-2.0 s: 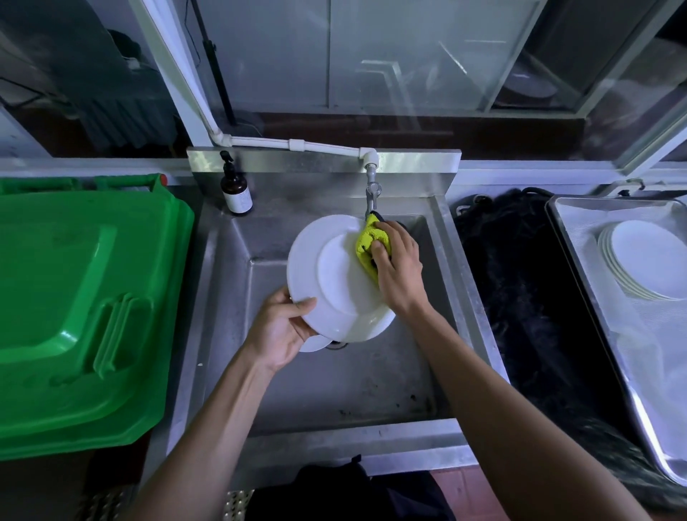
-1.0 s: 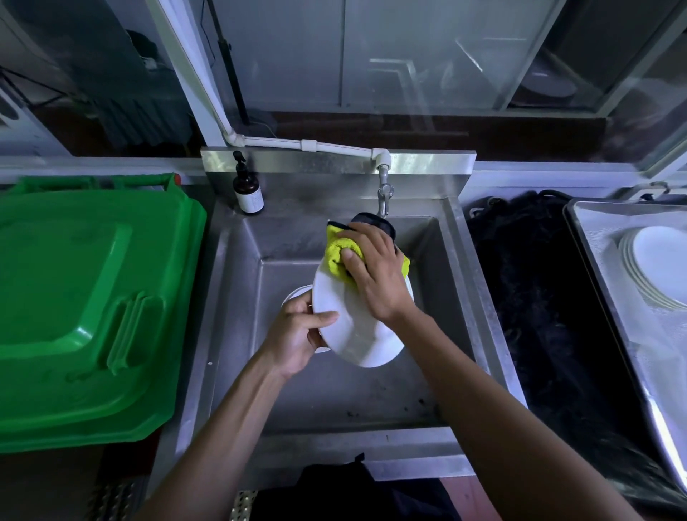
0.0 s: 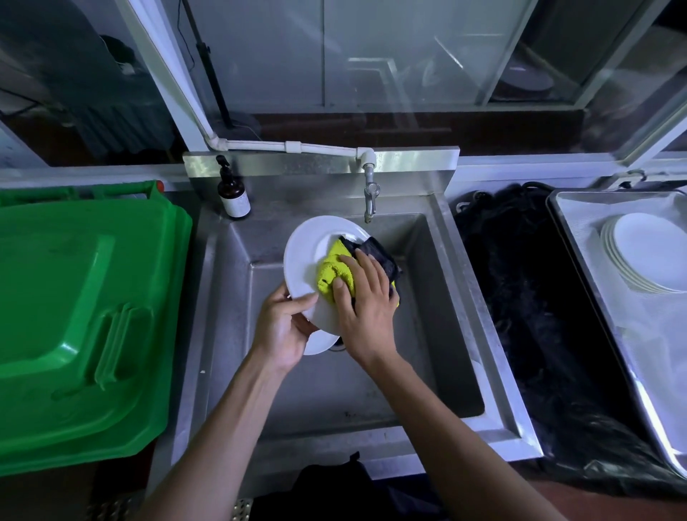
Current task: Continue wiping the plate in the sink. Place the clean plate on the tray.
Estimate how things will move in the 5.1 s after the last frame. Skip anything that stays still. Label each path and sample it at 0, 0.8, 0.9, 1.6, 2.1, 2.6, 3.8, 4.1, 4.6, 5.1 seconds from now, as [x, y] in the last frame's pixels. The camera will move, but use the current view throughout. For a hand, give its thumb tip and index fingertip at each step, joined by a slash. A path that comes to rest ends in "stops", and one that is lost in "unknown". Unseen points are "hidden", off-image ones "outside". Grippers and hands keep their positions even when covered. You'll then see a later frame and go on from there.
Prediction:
yellow and black cloth: [349, 269] [375, 264] [376, 264] [370, 266] [454, 279] [622, 290] outside outside outside outside
white plate: [333, 275] [343, 288] [345, 289] [356, 289] [420, 262] [553, 235] [685, 265] [673, 259] [672, 250] [672, 250]
left hand: [318, 297]/[323, 270] [311, 307]/[320, 287] [311, 307]/[322, 288] [345, 296]/[356, 280] [385, 279]/[402, 274] [525, 260]/[557, 248] [648, 289]/outside [626, 288]/[678, 276] [649, 291]/[666, 268] [631, 287]/[628, 271]
right hand: [342, 278]/[342, 256] [377, 265]/[387, 239] [378, 266]/[386, 236] [374, 277]/[373, 245] [457, 293]/[458, 260] [618, 301]/[629, 273] outside outside outside outside

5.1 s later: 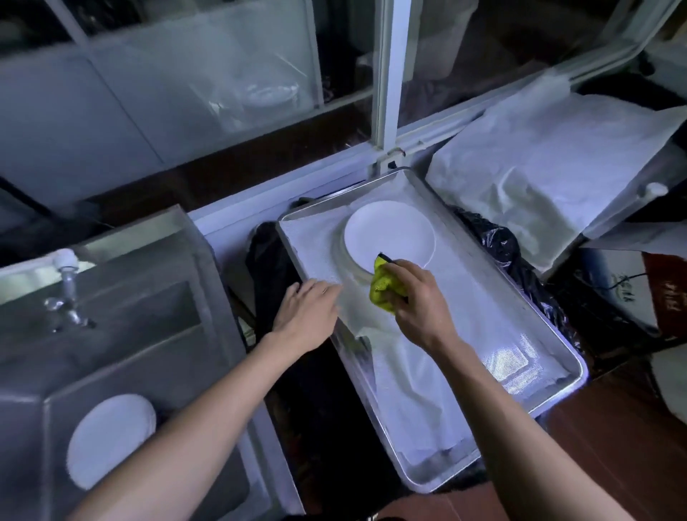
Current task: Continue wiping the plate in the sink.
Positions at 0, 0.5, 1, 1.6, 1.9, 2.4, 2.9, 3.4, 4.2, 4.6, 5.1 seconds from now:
yellow and black cloth: [385, 284] [168, 345] [48, 439] [75, 442] [92, 439] [98, 441] [83, 456] [65, 462] outside outside outside
white plate: [111, 439] [111, 439] [111, 439] [111, 439] [110, 442] [113, 441] [89, 459] [51, 473] outside outside outside
left hand: [335, 304]/[338, 284] [149, 390]/[155, 370] [22, 493]/[24, 469] [68, 485]/[65, 487] [97, 475]/[83, 489] [101, 483]/[98, 484] [83, 494]/[77, 486] [22, 508]/[41, 480] outside outside outside
right hand: [391, 296]/[384, 269] [177, 358]/[156, 333] [53, 450]/[41, 426] [79, 448]/[70, 430] [99, 444]/[87, 428] [106, 446]/[92, 429] [94, 460]/[76, 445] [73, 472]/[60, 447] outside outside outside

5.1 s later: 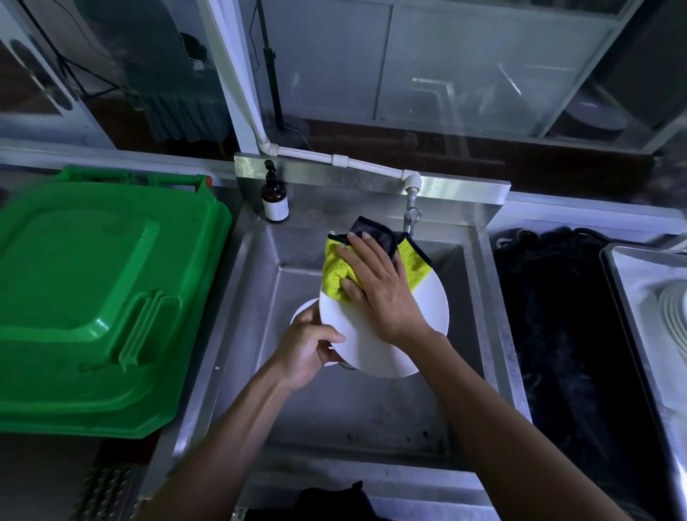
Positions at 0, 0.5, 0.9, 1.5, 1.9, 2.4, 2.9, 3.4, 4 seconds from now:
yellow and black cloth: [368, 262] [389, 285] [363, 305] [390, 290] [386, 269] [354, 250] [393, 251] [367, 286] [382, 290]
white plate: [384, 310] [357, 299] [358, 290] [356, 290] [374, 301] [389, 295] [369, 277] [369, 266] [353, 270]
left hand: [342, 340]/[352, 314] [335, 336]/[340, 304] [335, 327]/[340, 296] [329, 330]/[337, 301] [334, 328]/[350, 303] [341, 319]/[357, 298] [339, 313]/[346, 285] [343, 312]/[353, 276] [321, 318]/[330, 290]
right hand: [348, 276]/[342, 246] [373, 292]/[377, 266] [346, 309]/[350, 278] [382, 297]/[384, 272] [370, 276]/[366, 250] [334, 267]/[326, 235] [381, 247]/[384, 225] [356, 286]/[366, 260] [379, 291]/[414, 274]

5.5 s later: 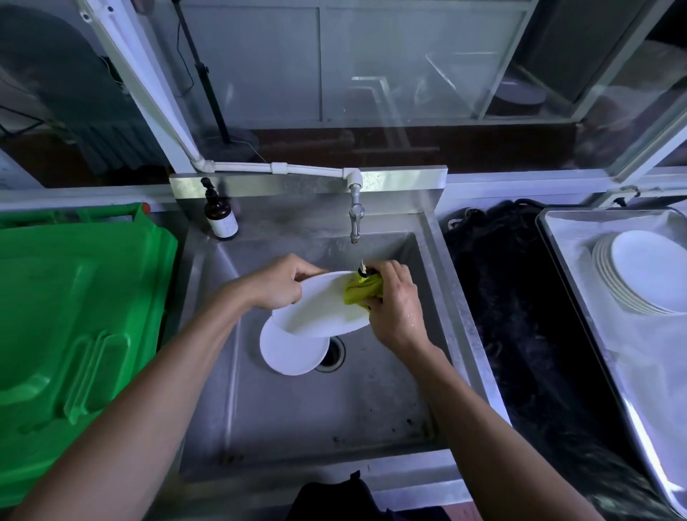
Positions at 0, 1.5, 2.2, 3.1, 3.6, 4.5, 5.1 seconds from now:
yellow and black cloth: [363, 289] [425, 309] [412, 318] [428, 286] [409, 284] [355, 267] [343, 282]
white plate: [325, 304] [357, 299] [387, 304] [405, 316] [415, 331] [348, 304] [311, 270]
left hand: [286, 296]/[341, 283] [350, 304]/[345, 297] [378, 318]/[385, 301] [399, 346]/[396, 320] [408, 354]/[406, 326] [342, 325]/[342, 307] [304, 296]/[311, 277]
right hand: [370, 301]/[370, 273] [423, 323]/[431, 279] [403, 342]/[398, 306] [438, 282]/[433, 259] [409, 290]/[393, 268] [355, 265]/[353, 244] [339, 288]/[353, 262]

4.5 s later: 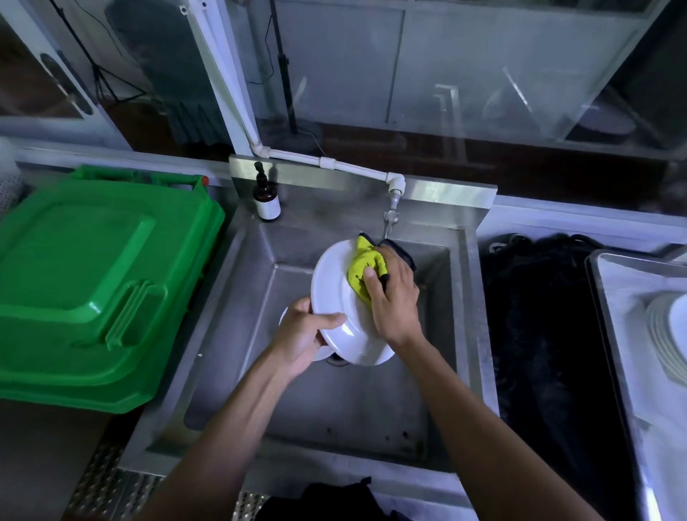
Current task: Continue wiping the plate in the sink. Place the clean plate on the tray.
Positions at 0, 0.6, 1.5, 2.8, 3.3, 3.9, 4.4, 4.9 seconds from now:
yellow and black cloth: [371, 269] [358, 281] [370, 264] [622, 369] outside outside outside outside
white plate: [356, 302] [331, 264] [331, 281] [553, 293] outside outside outside outside
left hand: [346, 321]/[351, 304] [317, 286]/[328, 269] [295, 285]/[314, 273] [525, 312]/[582, 310] [677, 368]/outside outside [666, 364]/outside outside
right hand: [371, 266]/[375, 246] [352, 286]/[372, 264] [371, 270]/[382, 240] [621, 379]/[645, 348] outside outside outside outside

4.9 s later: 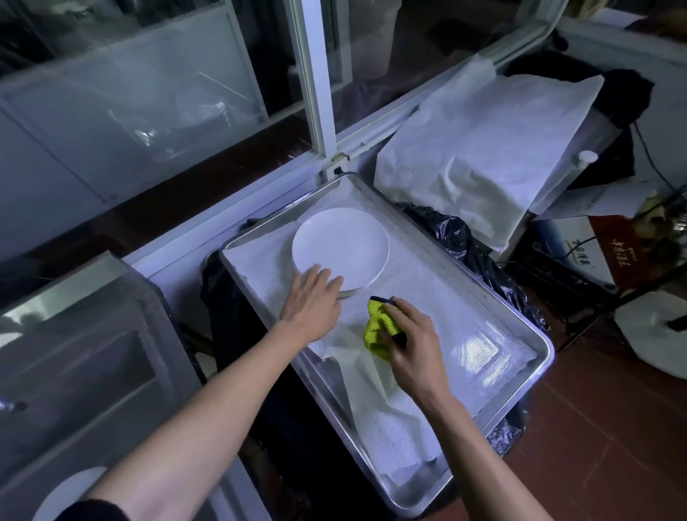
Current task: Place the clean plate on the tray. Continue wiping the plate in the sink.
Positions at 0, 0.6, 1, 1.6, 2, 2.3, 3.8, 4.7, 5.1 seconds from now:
yellow and black cloth: [380, 327] [219, 362] [56, 471] outside outside outside outside outside outside
white plate: [70, 493] [70, 493] [70, 493] [70, 493] [70, 493] outside outside outside outside
left hand: [337, 301]/[336, 277] [204, 393]/[202, 368] [46, 519]/[52, 495] outside outside outside outside outside outside
right hand: [382, 334]/[381, 311] [224, 368]/[213, 339] [68, 478]/[45, 450] outside outside outside/[43, 520] outside outside outside

